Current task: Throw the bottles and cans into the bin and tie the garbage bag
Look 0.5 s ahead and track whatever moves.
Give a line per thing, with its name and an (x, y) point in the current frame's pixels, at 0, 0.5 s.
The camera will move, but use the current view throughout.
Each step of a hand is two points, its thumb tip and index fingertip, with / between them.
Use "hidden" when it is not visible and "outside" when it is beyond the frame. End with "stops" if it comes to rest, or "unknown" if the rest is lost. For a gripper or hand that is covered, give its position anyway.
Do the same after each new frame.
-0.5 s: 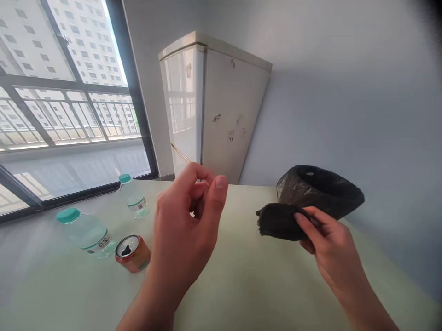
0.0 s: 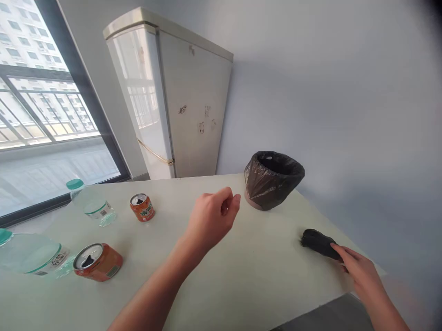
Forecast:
roll of black garbage bags: (283, 228) (313, 246)
left hand: (237, 200)/(223, 211) (200, 205)/(193, 218)

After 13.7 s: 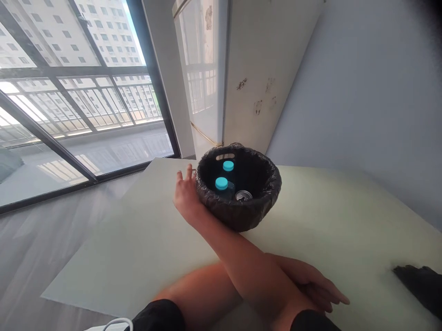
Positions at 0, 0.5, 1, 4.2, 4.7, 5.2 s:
orange soda can: hidden hidden hidden (247, 179) (241, 194) (241, 194)
right hand: (182, 189)/(180, 174) (185, 190)/(179, 183) (182, 199)/(177, 188) (237, 170)/(240, 156) unknown

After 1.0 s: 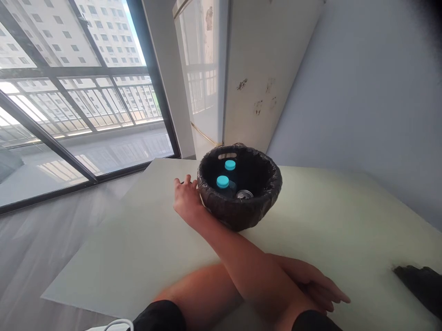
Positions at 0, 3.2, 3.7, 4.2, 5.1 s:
orange soda can: hidden (248, 180) (242, 194) stops
right hand: (183, 199)/(178, 188) (239, 170)/(241, 156) unknown

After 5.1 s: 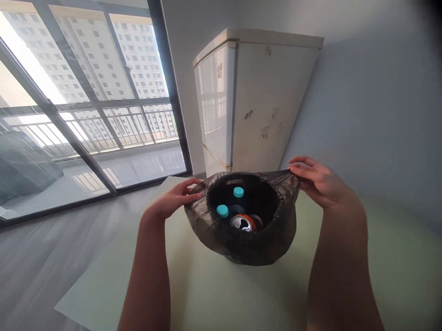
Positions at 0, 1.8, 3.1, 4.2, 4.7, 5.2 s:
black bin liner bag: (243, 219) (242, 191) (239, 196) (237, 189) (245, 219) (246, 218)
left hand: (203, 197)/(208, 189) (158, 171)/(157, 168) (189, 200)/(199, 191) (164, 169)/(183, 161) (196, 171)/(189, 191) (225, 179)/(236, 176)
right hand: (288, 171)/(288, 166) (345, 160)/(353, 152) (292, 202)/(286, 199) (304, 150)/(283, 140) (313, 165)/(299, 180) (257, 175)/(263, 185)

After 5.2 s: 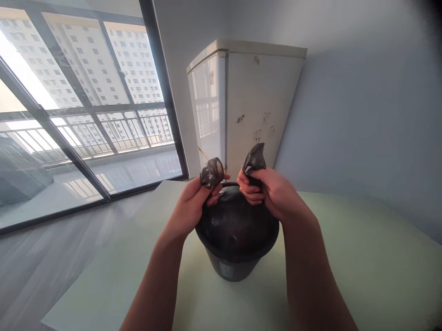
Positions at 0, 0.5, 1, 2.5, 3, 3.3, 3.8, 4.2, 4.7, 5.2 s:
left hand: (215, 180)/(225, 177) (211, 183)/(227, 185) (230, 188)/(225, 186) (229, 192)/(235, 187) (227, 188)/(226, 204) (226, 184)/(223, 202) (215, 183)/(218, 180) (196, 189)/(199, 192) (198, 185)/(201, 187) (220, 196)/(229, 187)
right hand: (245, 175)/(251, 185) (234, 182)/(245, 191) (232, 182)/(244, 193) (233, 172)/(240, 180) (234, 185)/(242, 183) (225, 201)/(227, 196) (235, 181)/(241, 195) (260, 198)/(274, 212) (266, 183)/(279, 196) (227, 193)/(224, 193)

